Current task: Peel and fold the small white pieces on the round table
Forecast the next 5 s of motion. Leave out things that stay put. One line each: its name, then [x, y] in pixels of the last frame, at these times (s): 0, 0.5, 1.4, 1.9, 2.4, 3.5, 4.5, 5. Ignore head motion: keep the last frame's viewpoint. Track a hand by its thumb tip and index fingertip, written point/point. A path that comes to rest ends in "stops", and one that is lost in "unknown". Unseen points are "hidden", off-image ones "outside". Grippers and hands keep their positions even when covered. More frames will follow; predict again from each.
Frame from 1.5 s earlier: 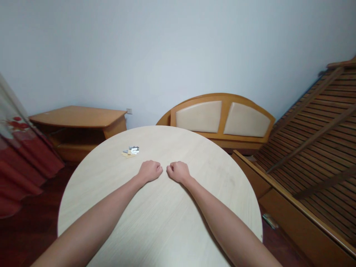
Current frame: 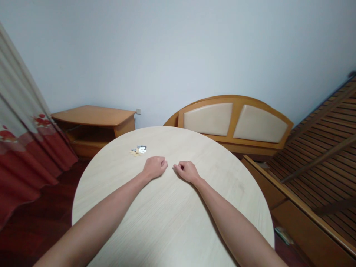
pile of small white, gray and tan pieces: [140, 150] [142, 150] [167, 150] [175, 152] [172, 152] stops
left hand: [165, 162]/[162, 167] [148, 152]/[135, 143] [171, 152]/[169, 149] [179, 153]/[175, 144] [163, 158]/[162, 154] [171, 169]/[171, 168] [170, 166]/[169, 165] [171, 165]/[169, 167]
right hand: [175, 165]/[180, 172] [175, 163]/[182, 172] [170, 163]/[175, 172] [186, 157]/[185, 159] [192, 162]/[188, 158] [172, 167]/[171, 168] [170, 169]/[167, 162] [172, 165]/[169, 161]

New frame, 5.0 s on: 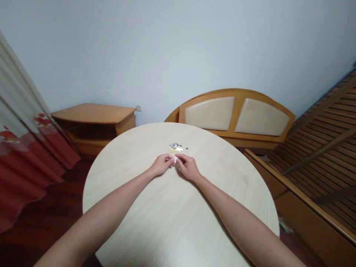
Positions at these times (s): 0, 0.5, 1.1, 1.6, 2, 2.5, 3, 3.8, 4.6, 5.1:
left hand: [176, 160]/[174, 162] [175, 158]/[173, 160] [176, 159]/[173, 163] [172, 159]/[171, 163] [175, 159]/[172, 166] [172, 161]/[170, 167] [175, 160]/[170, 168] [176, 161]/[170, 168] [173, 161]/[169, 167] [174, 164]/[172, 166]

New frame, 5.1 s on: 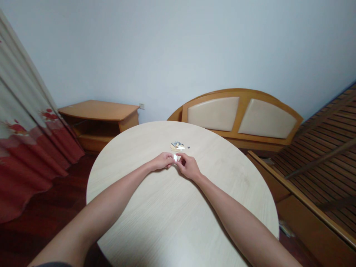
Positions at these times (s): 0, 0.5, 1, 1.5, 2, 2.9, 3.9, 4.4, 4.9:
small white square piece: [175, 158] [175, 159] [174, 161] [174, 161] [175, 161] [174, 161] [163, 155] stops
left hand: [176, 162]/[173, 164] [174, 161]/[174, 159] [174, 159]/[173, 161] [174, 158]/[173, 161] [174, 159]/[173, 161] [174, 164]/[175, 162] [161, 159]/[163, 156] stops
right hand: [176, 162]/[175, 156] [176, 163]/[174, 157] [175, 164]/[173, 158] [175, 164]/[174, 159] [175, 165]/[174, 160] [175, 165]/[174, 159] [181, 157]/[182, 152] [183, 154]/[181, 148] [184, 152]/[183, 151]

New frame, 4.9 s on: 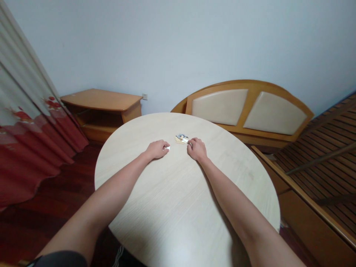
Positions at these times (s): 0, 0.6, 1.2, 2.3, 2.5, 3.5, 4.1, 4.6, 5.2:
small white square piece: [167, 148] [168, 148] [177, 151] stops
small narrow white piece: hidden [190, 148] [181, 152] stops
left hand: [168, 150]/[169, 147] [167, 151]/[169, 147] [180, 154]/[180, 152] [180, 152]/[177, 155] stops
right hand: [189, 145]/[187, 144] [193, 149]/[192, 149] [183, 154]/[182, 153] stops

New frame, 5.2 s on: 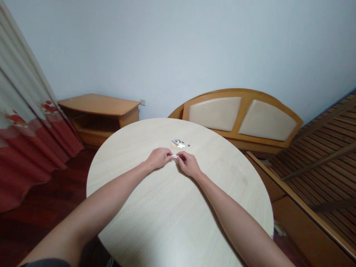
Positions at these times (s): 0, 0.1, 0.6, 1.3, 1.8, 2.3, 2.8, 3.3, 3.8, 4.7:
small white square piece: [172, 156] [172, 156] [172, 157] [173, 155] [173, 155] [167, 151] [164, 152] stops
left hand: [174, 157]/[172, 158] [174, 157]/[172, 157] [174, 156]/[173, 157] [174, 156]/[173, 156] [174, 157]/[174, 156] [165, 152]/[165, 153] [162, 155]/[159, 155] [163, 156]/[159, 156] [165, 157]/[164, 149] [165, 156]/[163, 151]
right hand: [178, 158]/[176, 157] [178, 158]/[176, 158] [179, 157]/[177, 157] [178, 158]/[176, 155] [178, 158]/[176, 155] [177, 158]/[176, 154] [177, 159]/[175, 156] [177, 159]/[175, 157] [177, 158]/[176, 149] [182, 157]/[180, 155]

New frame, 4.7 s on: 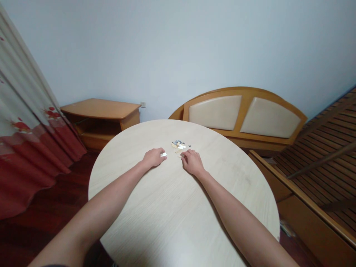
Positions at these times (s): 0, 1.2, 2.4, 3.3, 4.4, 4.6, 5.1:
small white square piece: [164, 155] [172, 158] [171, 158] [171, 158] [168, 155] stops
left hand: [166, 157]/[164, 153] [173, 156]/[171, 160] [174, 157]/[173, 158] [176, 160]/[176, 160] [172, 154]/[174, 153] stops

